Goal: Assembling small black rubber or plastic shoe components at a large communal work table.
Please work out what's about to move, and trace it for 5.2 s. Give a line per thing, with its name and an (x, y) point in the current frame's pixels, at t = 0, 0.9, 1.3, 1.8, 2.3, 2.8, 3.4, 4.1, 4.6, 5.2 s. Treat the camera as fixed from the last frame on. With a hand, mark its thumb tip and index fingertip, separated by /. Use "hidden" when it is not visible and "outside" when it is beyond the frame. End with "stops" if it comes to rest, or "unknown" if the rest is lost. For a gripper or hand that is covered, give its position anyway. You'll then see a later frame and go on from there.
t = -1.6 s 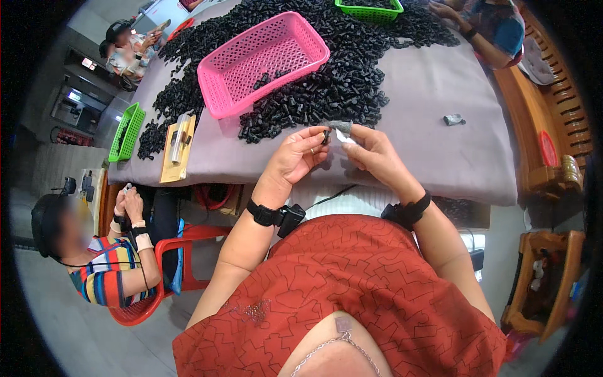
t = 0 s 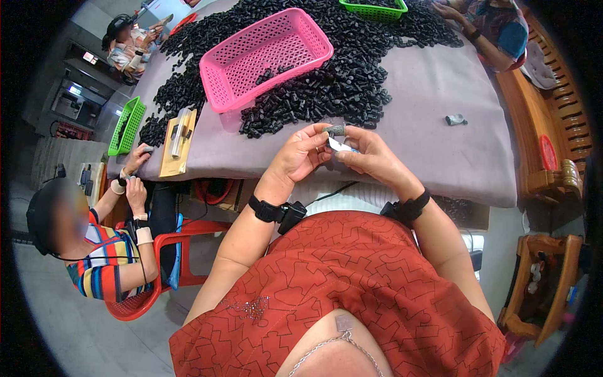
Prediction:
small white trimming blade: (338, 145) (347, 132) (346, 132) (345, 133) (341, 137) (337, 145) stops
right hand: (339, 153)/(331, 140) (346, 137)/(338, 132) (345, 138)/(338, 130) (344, 138)/(338, 135) (343, 143)/(336, 129) (338, 153)/(329, 128) (338, 155)/(329, 136) stops

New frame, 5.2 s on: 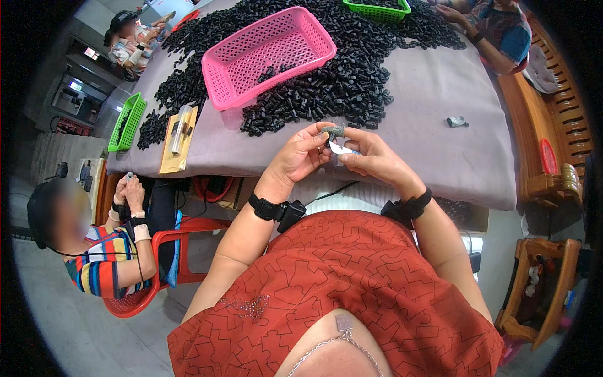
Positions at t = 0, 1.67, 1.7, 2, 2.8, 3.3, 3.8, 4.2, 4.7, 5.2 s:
small white trimming blade: (340, 149) (339, 147) (339, 147) (343, 142) (352, 137) (357, 131) (350, 138) (346, 136) (342, 147) (342, 146)
small black rubber piece: (331, 138) (329, 142) (329, 142) (332, 143) (308, 114) hidden hidden hidden hidden hidden
small black rubber piece: hidden hidden hidden hidden hidden hidden (301, 118) (320, 131) (335, 137) (334, 140)
left hand: (324, 133)/(333, 126) (324, 135)/(333, 127) (325, 134)/(334, 126) (325, 134)/(335, 127) (299, 109)/(307, 101) (290, 103)/(291, 100) (304, 121)/(301, 115) (318, 125)/(325, 120) (329, 132)/(338, 126) (327, 133)/(337, 127)
right hand: (342, 156)/(329, 138) (341, 155)/(328, 138) (341, 154)/(328, 137) (343, 150)/(334, 141) (347, 148)/(340, 139) (352, 140)/(349, 134) (349, 146)/(346, 139) (349, 145)/(346, 133) (343, 155)/(334, 128) (343, 154)/(332, 131)

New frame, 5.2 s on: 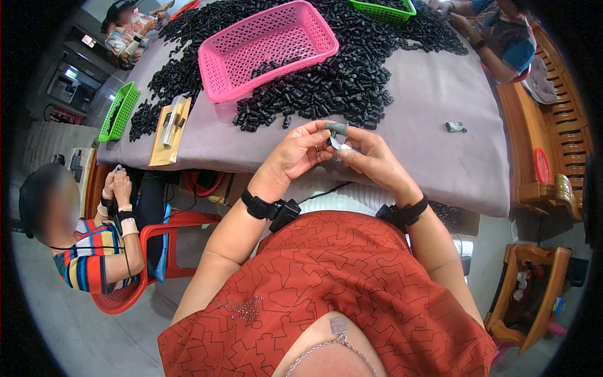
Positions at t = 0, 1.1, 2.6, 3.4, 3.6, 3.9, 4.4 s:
small white trimming blade: (340, 145) (339, 147) (355, 128) (334, 80) (330, 69) (330, 62) (357, 73)
left hand: (324, 131)/(334, 125) (324, 130)/(334, 122) (248, 128)/(236, 112) (289, 109)/(277, 81) (292, 103)/(282, 78) (293, 93)/(289, 76) (307, 89)/(298, 79)
right hand: (341, 153)/(330, 130) (340, 153)/(331, 134) (354, 134)/(350, 132) (332, 87)/(325, 72) (328, 76)/(321, 63) (328, 68)/(323, 54) (355, 76)/(348, 74)

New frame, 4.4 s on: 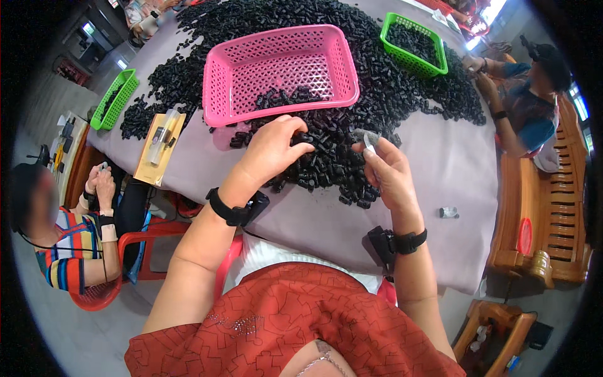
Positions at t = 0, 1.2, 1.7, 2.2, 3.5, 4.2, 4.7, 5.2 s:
small white trimming blade: (368, 144) (355, 165) (357, 166) (357, 167) (357, 169) (360, 165) (364, 160) (364, 161)
small black rubber piece: hidden (350, 153) (351, 156) (353, 156) (352, 157) (351, 162) (307, 89) hidden
left hand: (310, 147)/(304, 132) (344, 143)/(356, 138) (345, 145)/(359, 140) (347, 147)/(360, 141) (348, 149)/(362, 143) (349, 149)/(364, 145) (307, 100)/(305, 80) (326, 140)/(325, 127)
right hand: (365, 149)/(359, 141) (354, 171)/(351, 140) (355, 171)/(349, 144) (357, 174)/(350, 146) (356, 175)/(348, 147) (358, 170)/(349, 149) stops

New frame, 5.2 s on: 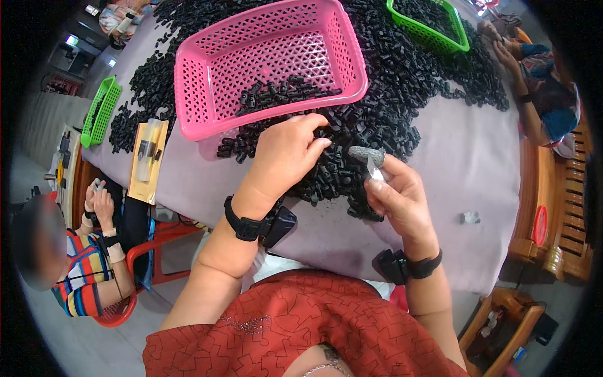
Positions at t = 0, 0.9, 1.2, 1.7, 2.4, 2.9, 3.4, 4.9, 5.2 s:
small black rubber piece: hidden hidden hidden (349, 150) (359, 159) (360, 160) (358, 166) hidden hidden
left hand: (327, 140)/(325, 124) (342, 163)/(343, 145) (343, 163)/(341, 146) (345, 156)/(345, 146) (346, 153)/(361, 155) (347, 153)/(363, 157) (348, 155)/(366, 158) (297, 97)/(292, 82) (331, 139)/(329, 130)

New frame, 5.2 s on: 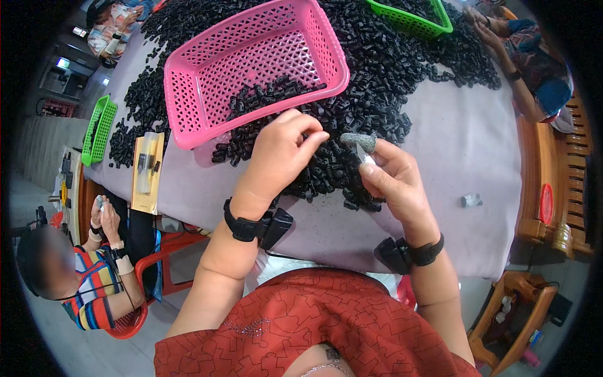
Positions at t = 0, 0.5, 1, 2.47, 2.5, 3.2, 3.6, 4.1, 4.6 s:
small white trimming blade: (365, 156) (362, 160) (367, 157) (373, 157) (376, 152) (370, 154) (354, 169) (360, 161) (356, 167)
small black rubber piece: hidden hidden (337, 134) (345, 152) (344, 151) (341, 145) (345, 149) (345, 157) (343, 156)
left hand: (320, 134)/(317, 125) (322, 151)/(317, 140) (331, 140)/(335, 126) (337, 149)/(353, 135) (336, 148)/(351, 135) (330, 137)/(345, 130) (335, 142)/(347, 129) stops
right hand: (362, 167)/(351, 144) (358, 169)/(347, 149) (362, 166)/(355, 139) (367, 168)/(359, 131) (370, 164)/(363, 129) (364, 165)/(359, 130) (351, 182)/(347, 141) (356, 175)/(348, 142) (354, 177)/(345, 142)

